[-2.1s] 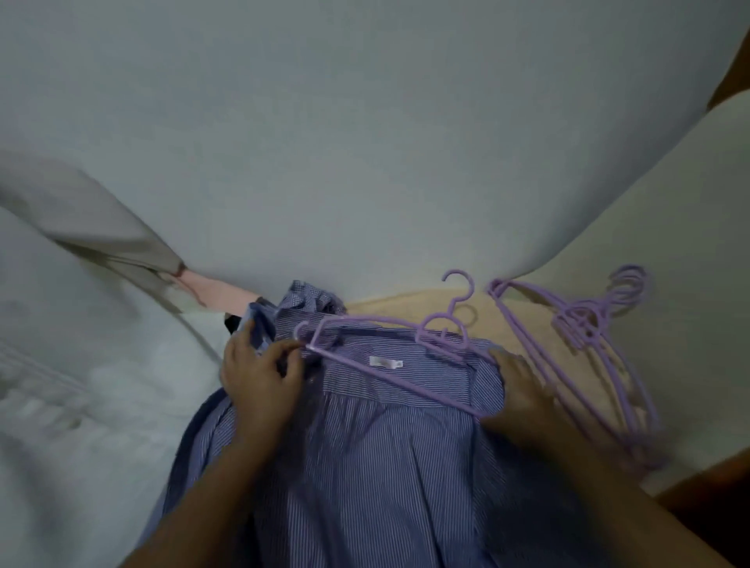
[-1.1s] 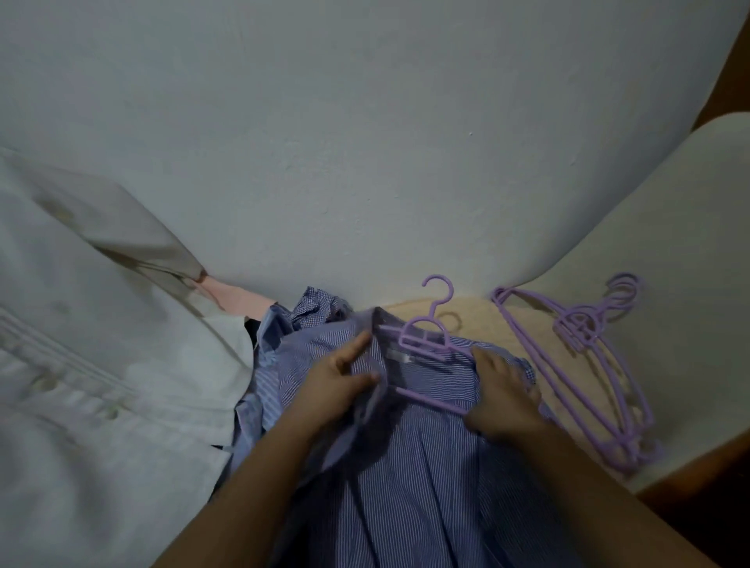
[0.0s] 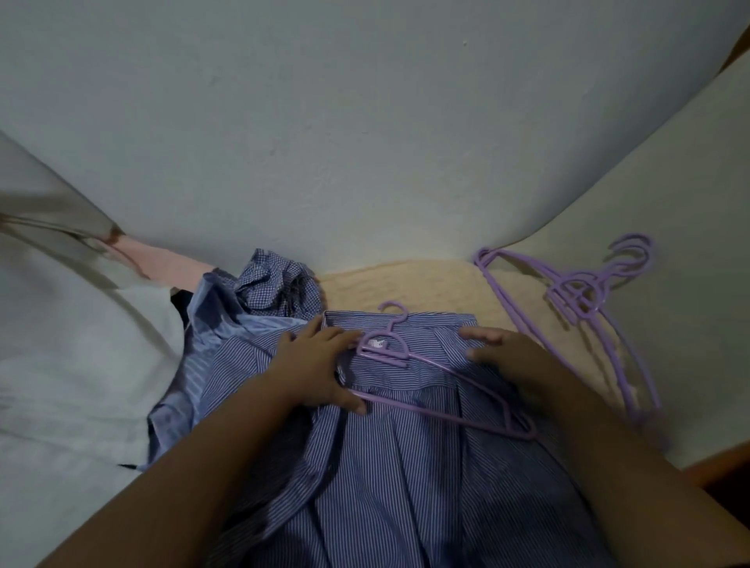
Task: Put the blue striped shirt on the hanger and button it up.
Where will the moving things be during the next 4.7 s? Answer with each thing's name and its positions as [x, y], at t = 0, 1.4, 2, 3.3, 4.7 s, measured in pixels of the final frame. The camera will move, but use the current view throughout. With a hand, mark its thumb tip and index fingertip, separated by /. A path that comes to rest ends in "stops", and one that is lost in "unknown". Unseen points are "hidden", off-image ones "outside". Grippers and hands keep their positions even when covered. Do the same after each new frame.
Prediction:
blue striped shirt: [381, 457] [371, 474] [369, 468] [376, 518] [372, 516]
purple plastic hanger: [384, 365] [363, 338] stops
left hand: [369, 416]/[362, 325] [353, 423]/[312, 395] [347, 364]/[337, 347] [326, 487]/[314, 465] [360, 444]/[342, 423]
right hand: [464, 351]/[453, 331] [389, 445]/[382, 393] [377, 419]/[372, 378] [415, 479]/[408, 482] [375, 440]/[388, 437]

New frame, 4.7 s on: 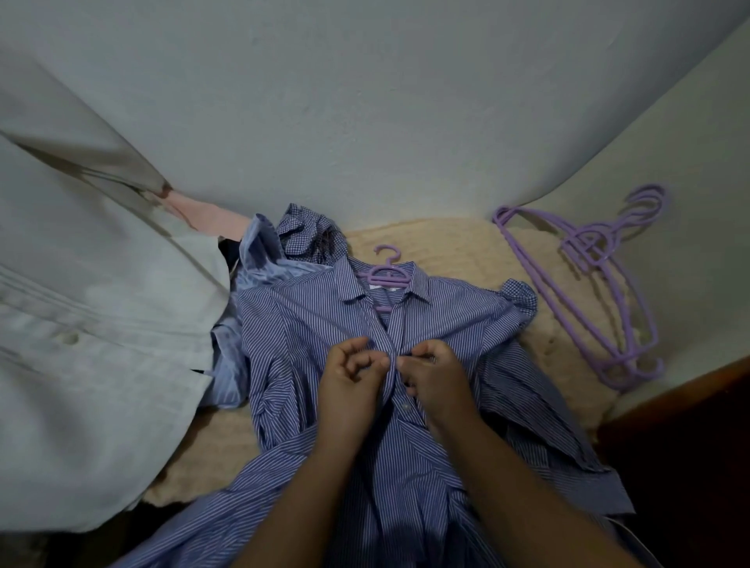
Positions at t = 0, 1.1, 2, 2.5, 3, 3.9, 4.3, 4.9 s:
blue striped shirt: [396, 416] [396, 428] [407, 443] [398, 435] [399, 444] [402, 451] [403, 456] [397, 457]
left hand: [386, 360]/[371, 342] [383, 428]/[361, 401] [386, 418]/[368, 392] [372, 414]/[356, 392] [380, 416]/[356, 384] [395, 421]/[374, 390] [402, 424]/[374, 384] [391, 417]/[373, 386]
right hand: [399, 359]/[410, 356] [418, 396]/[422, 380] [423, 403]/[424, 391] [399, 404]/[411, 388] [399, 401]/[410, 393] [405, 408]/[417, 411] [398, 403]/[410, 403] [398, 402]/[418, 401]

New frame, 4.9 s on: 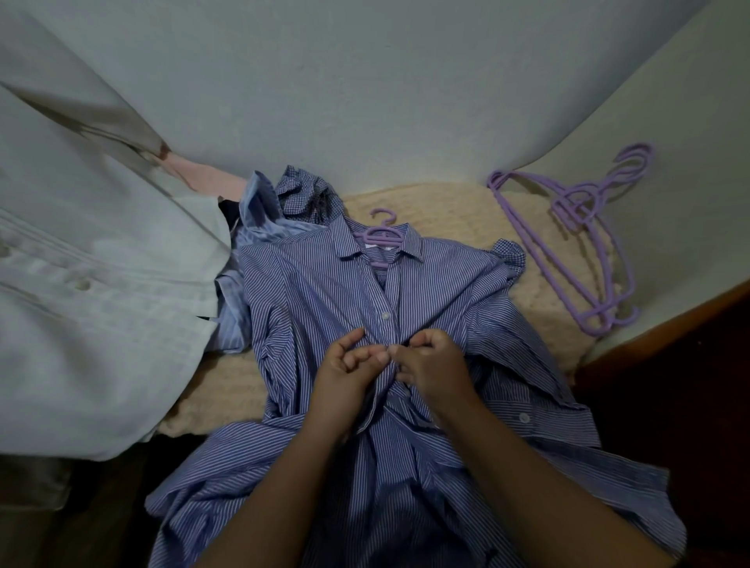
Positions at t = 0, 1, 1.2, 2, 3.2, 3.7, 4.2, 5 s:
blue striped shirt: [389, 392] [383, 341] [382, 346] [384, 363] [384, 296] [380, 327] [381, 340] [385, 347]
left hand: [384, 357]/[368, 331] [365, 311]/[362, 301] [363, 307]/[372, 334] [355, 352]/[334, 302] [341, 223]/[343, 196] [312, 323]/[296, 300] [307, 342]/[298, 320] [318, 355]/[295, 320]
right hand: [391, 344]/[409, 343] [397, 304]/[393, 297] [404, 306]/[395, 310] [450, 316]/[438, 316] [428, 226]/[433, 210] [417, 322]/[433, 303] [429, 349]/[441, 331] [427, 364]/[439, 336]

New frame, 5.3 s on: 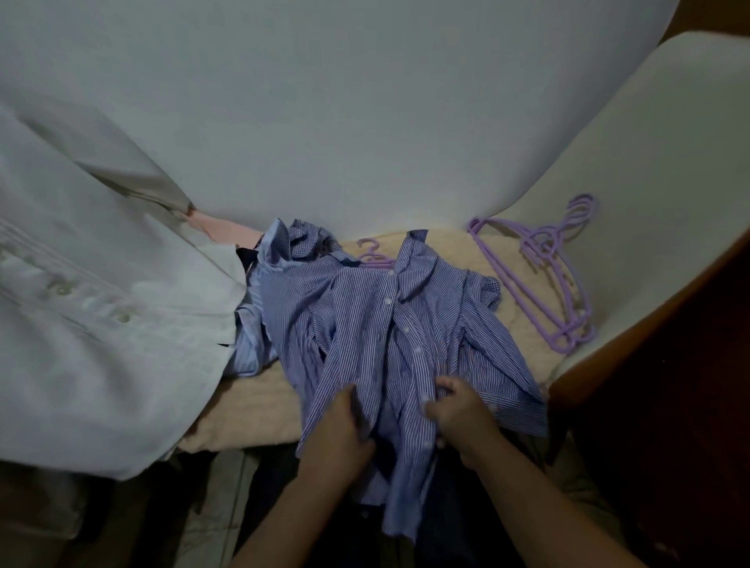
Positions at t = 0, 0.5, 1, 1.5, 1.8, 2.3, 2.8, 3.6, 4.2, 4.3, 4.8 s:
blue striped shirt: [387, 357] [402, 347] [389, 350] [389, 342] [388, 343] [387, 338] stops
left hand: [374, 434]/[355, 378] [391, 324]/[382, 300] [373, 354]/[354, 331] [375, 339]/[360, 325] [379, 337]/[365, 323] [379, 338]/[365, 328] [378, 337]/[368, 327] [380, 341]/[373, 339] [391, 341]/[374, 325] [393, 343]/[375, 325] [384, 343]/[376, 332]
right hand: [421, 404]/[430, 380] [427, 314]/[421, 302] [411, 341]/[403, 332] [396, 335]/[408, 322] [391, 334]/[405, 324] [390, 339]/[405, 332] [390, 333]/[407, 331] [391, 336]/[408, 336] [388, 331]/[399, 335] [390, 333]/[403, 333] [398, 335]/[414, 334]

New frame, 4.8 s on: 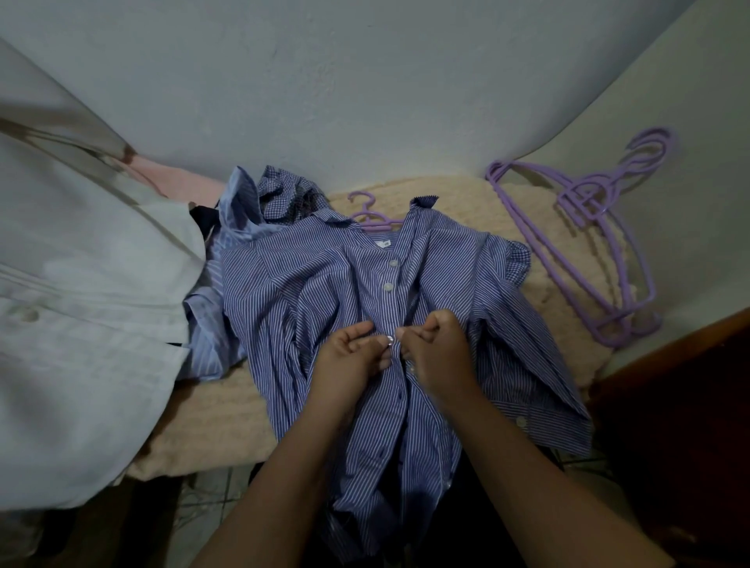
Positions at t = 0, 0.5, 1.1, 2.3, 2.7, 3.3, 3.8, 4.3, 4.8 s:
left hand: [383, 338]/[373, 323] [366, 340]/[342, 319] [347, 330]/[334, 312] [394, 356]/[371, 318] [392, 359]/[377, 322] [393, 355]/[372, 322] [393, 355]/[371, 320] [395, 353]/[373, 324] [402, 370]/[378, 333]
right hand: [402, 327]/[423, 328] [386, 328]/[408, 304] [414, 314]/[426, 297] [413, 357]/[416, 338] [407, 343]/[425, 333] [397, 344]/[428, 337] [405, 345]/[431, 339] [408, 350]/[408, 344] [402, 357]/[412, 345]

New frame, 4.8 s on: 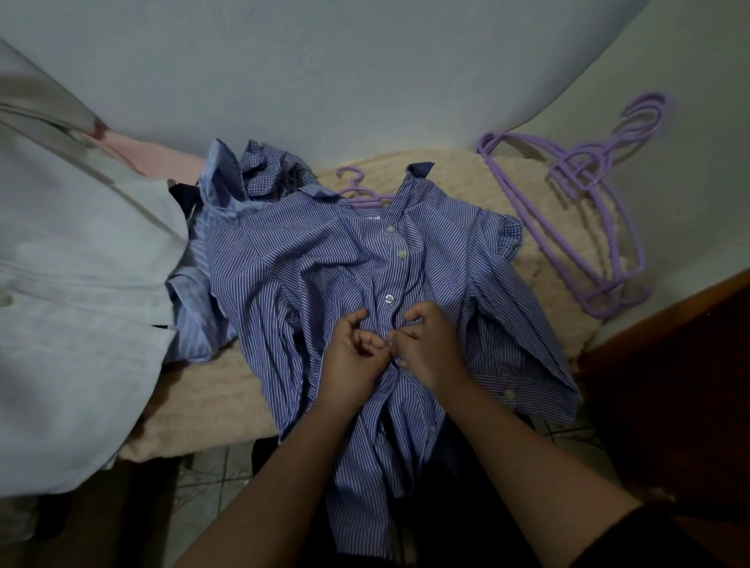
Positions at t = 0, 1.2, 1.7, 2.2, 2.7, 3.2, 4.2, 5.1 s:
blue striped shirt: [381, 307] [382, 307] [381, 299] [382, 307] [382, 316] [383, 328] [393, 341] [393, 340]
left hand: [394, 346]/[369, 310] [393, 345]/[385, 338] [374, 319]/[373, 312] [394, 367]/[380, 362] [395, 377]/[373, 369] [390, 378]/[393, 357] [405, 391]/[407, 370] [421, 393]/[419, 372]
right hand: [394, 333]/[403, 321] [395, 337]/[385, 328] [397, 309]/[388, 300] [417, 341]/[407, 330] [400, 361]/[403, 356] [404, 365]/[414, 363] [415, 382]/[429, 374] [421, 375]/[409, 371]

